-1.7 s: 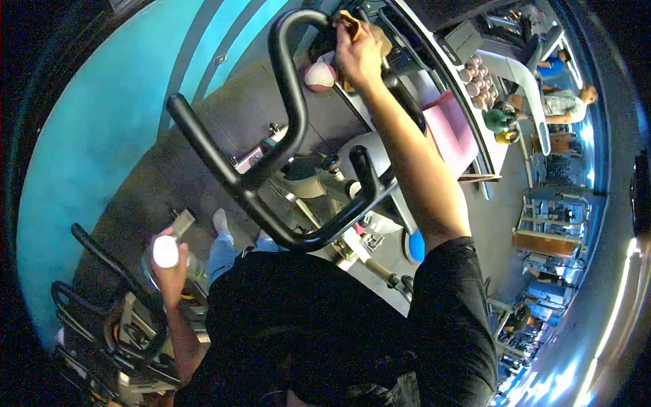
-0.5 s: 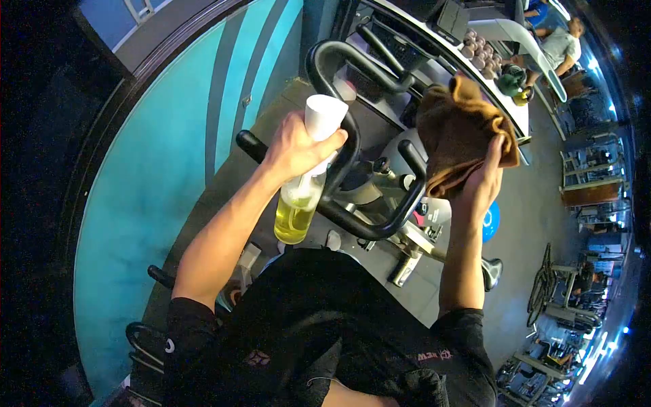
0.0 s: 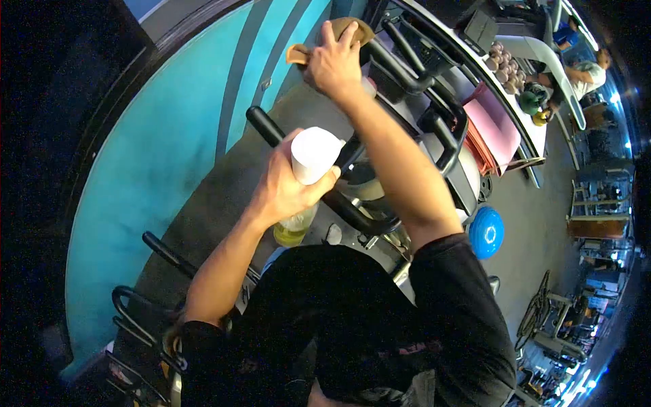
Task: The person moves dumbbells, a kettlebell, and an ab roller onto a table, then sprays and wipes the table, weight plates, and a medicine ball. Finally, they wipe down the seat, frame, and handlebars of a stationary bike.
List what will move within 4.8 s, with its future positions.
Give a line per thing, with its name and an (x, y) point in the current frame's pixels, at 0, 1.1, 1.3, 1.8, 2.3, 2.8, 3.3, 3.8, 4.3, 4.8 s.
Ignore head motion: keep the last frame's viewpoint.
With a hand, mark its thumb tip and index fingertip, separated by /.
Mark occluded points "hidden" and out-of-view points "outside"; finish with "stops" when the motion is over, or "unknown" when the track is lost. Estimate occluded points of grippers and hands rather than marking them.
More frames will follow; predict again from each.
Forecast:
white spray bottle with yellow liquid: (305, 183) (291, 68) (292, 80) (290, 92) (278, 87) (274, 91) (260, 97) (245, 102) (249, 93) (263, 61)
brown cleaning cloth: (332, 41) (350, 97) (332, 57) (325, 48) (339, 101) (360, 144) (347, 36) (404, 73) (436, 85) (364, 52)
left hand: (337, 169)/(326, 148) (299, 78)/(302, 52) (296, 95)/(306, 69) (288, 103)/(309, 69) (283, 97)/(299, 67) (285, 103)/(298, 75) (276, 107)/(281, 79) (261, 109)/(259, 84) (262, 102)/(264, 80) (267, 72)/(282, 55)
right hand: (310, 59)/(317, 54) (356, 107)/(371, 88) (341, 75)/(352, 57) (337, 61)/(343, 28) (339, 118)/(331, 84) (358, 154)/(356, 132) (355, 41)/(355, 19) (411, 88)/(409, 63) (431, 74)/(429, 79) (351, 48)/(360, 48)

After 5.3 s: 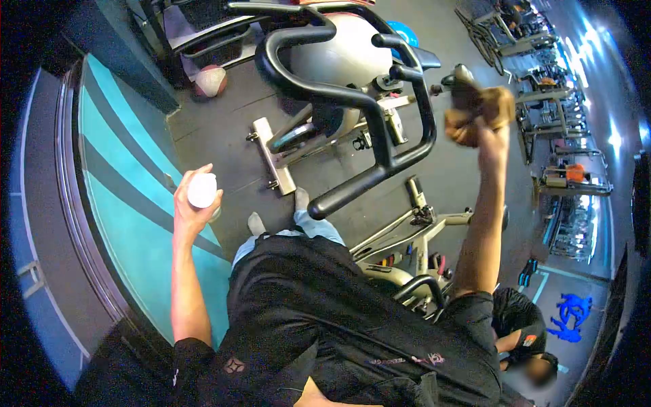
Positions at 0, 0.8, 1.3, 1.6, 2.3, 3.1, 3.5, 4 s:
white spray bottle with yellow liquid: (203, 192) (242, 188) (249, 203) (237, 214) (235, 213) (225, 219) (195, 233) (223, 224)
brown cleaning cloth: (478, 112) (481, 44) (399, 50) (454, 61) (417, 81) (381, 109) (335, 176) (326, 120)
left hand: (220, 193)/(210, 167) (254, 182)/(238, 166) (250, 194)/(231, 179) (239, 206)/(220, 191) (236, 206)/(220, 188) (226, 212)/(211, 194) (208, 229)/(201, 214) (232, 227)/(226, 212)
right hand: (468, 117)/(469, 101) (479, 54)/(472, 43) (406, 61)/(402, 38) (460, 61)/(456, 55) (424, 81)/(419, 77) (383, 106)/(385, 99) (338, 173)/(340, 166) (328, 128)/(329, 113)

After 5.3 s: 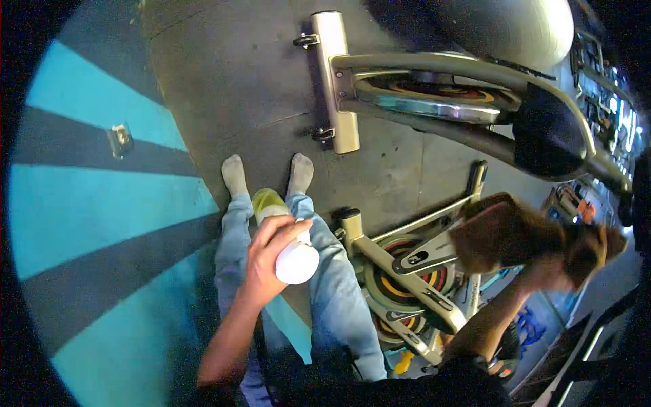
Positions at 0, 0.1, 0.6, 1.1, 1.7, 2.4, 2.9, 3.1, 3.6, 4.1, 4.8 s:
white spray bottle with yellow liquid: (286, 239) (288, 216) (294, 163) (366, 160) (436, 176) (392, 168) (359, 173) (358, 176) (407, 200) (418, 209) (409, 203)
brown cleaning cloth: (529, 240) (527, 185) (500, 139) (431, 142) (447, 200) (490, 210) (493, 138) (488, 181) (460, 223) (411, 161) (452, 216)
left hand: (305, 251)/(307, 223) (308, 225)/(310, 199) (307, 171)/(315, 145) (375, 162)/(390, 148) (436, 184)/(446, 177) (390, 174)/(404, 166) (362, 181)/(374, 169) (362, 184)/(375, 173) (410, 212)/(423, 202) (426, 221)/(440, 197) (416, 207)/(433, 184)
right hand: (561, 214)/(587, 207) (534, 166)/(568, 157) (509, 140)/(522, 128) (465, 142)/(475, 143) (458, 214)/(463, 205) (515, 244)/(523, 235) (527, 162)/(525, 160) (522, 209)/(526, 201) (509, 241)/(513, 227) (462, 175)/(463, 174) (481, 228)/(481, 212)

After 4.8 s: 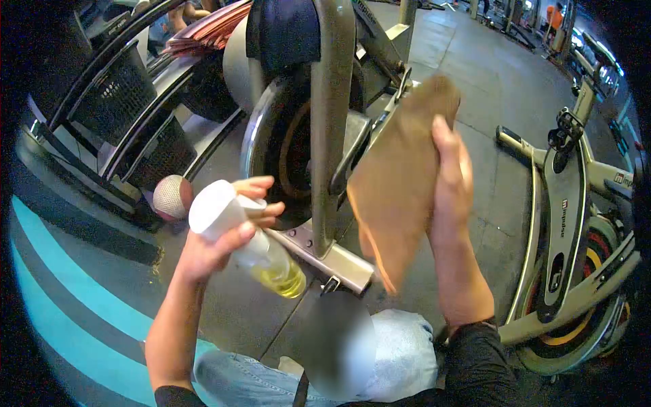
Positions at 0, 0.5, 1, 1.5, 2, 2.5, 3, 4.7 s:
white spray bottle with yellow liquid: (247, 239) (233, 299) (226, 290) (220, 282) (207, 268) (228, 263) (246, 260) (213, 276)
brown cleaning cloth: (399, 181) (309, 102) (320, 155) (328, 190) (340, 161) (380, 155) (321, 209) (323, 269)
left hand: (256, 232)/(262, 194) (244, 312)/(246, 272) unknown
right hand: (433, 117)/(412, 116) (303, 133)/(297, 103) unknown

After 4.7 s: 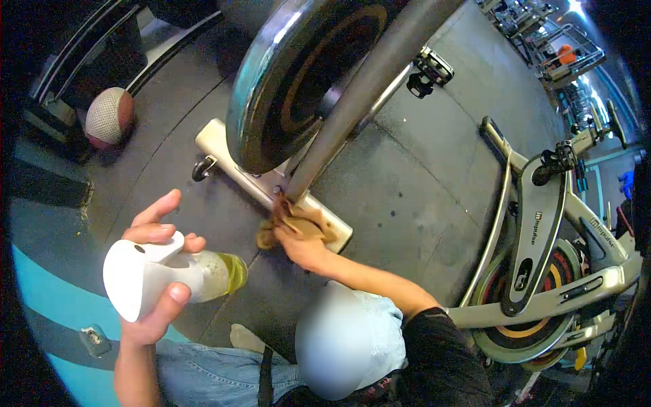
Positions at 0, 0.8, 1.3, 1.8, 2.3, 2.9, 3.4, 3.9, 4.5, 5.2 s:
white spray bottle with yellow liquid: (173, 277) (177, 271) (159, 270) (150, 284) (166, 276) (163, 280) (199, 284) (216, 275) (202, 270) (138, 274)
brown cleaning cloth: (295, 226) (362, 229) (331, 223) (350, 226) (322, 219) (389, 184) (312, 223) (333, 221) (304, 237) (328, 210)
left hand: (183, 288)/(163, 223) (202, 280)/(180, 212) (194, 279)/(173, 201) (193, 302)/(165, 210) (212, 292)/(186, 208) (212, 299)/(188, 216) (215, 300)/(188, 217) (199, 279)/(176, 197) (200, 270)/(173, 194) (119, 259)/(121, 200)
right hand: (286, 228)/(284, 217) (387, 218)/(381, 211) (387, 201)/(371, 191) (345, 200)/(337, 199) (329, 231)/(329, 208) (433, 196)/(430, 175) (297, 228)/(318, 196) (325, 216)/(331, 208) (282, 263)/(275, 245) (317, 205)/(325, 190)

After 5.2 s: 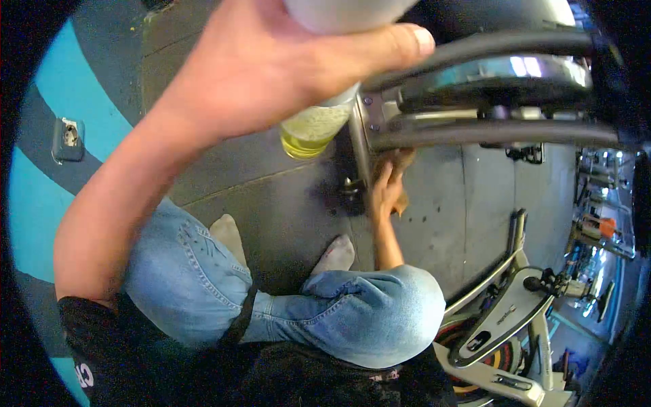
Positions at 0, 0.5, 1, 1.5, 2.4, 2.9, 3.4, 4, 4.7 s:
white spray bottle with yellow liquid: (328, 76) (307, 122) (300, 109) (285, 53) (297, 45) (236, 30) (231, 25) (238, 31) (238, 38)
brown cleaning cloth: (395, 178) (430, 206) (461, 206) (361, 109) (399, 136) (354, 42) (340, 23) (358, 42) (354, 88)
left hand: (469, 50)/outside (326, 132)/(339, 106) (319, 118)/(331, 96) (304, 65)/(310, 42) (305, 62)/(294, 34) (254, 23)/(241, 15) (248, 20)/(241, 18) (252, 28)/(243, 23) (253, 33)/(241, 20)
right hand: (392, 168)/(404, 161) (466, 225)/(457, 213) (479, 232)/(480, 224) (342, 109)/(356, 90) (408, 142)/(398, 125) (335, 31)/(344, 24) (330, 19)/(341, 23) (365, 15)/(361, 32) (332, 106)/(339, 93)

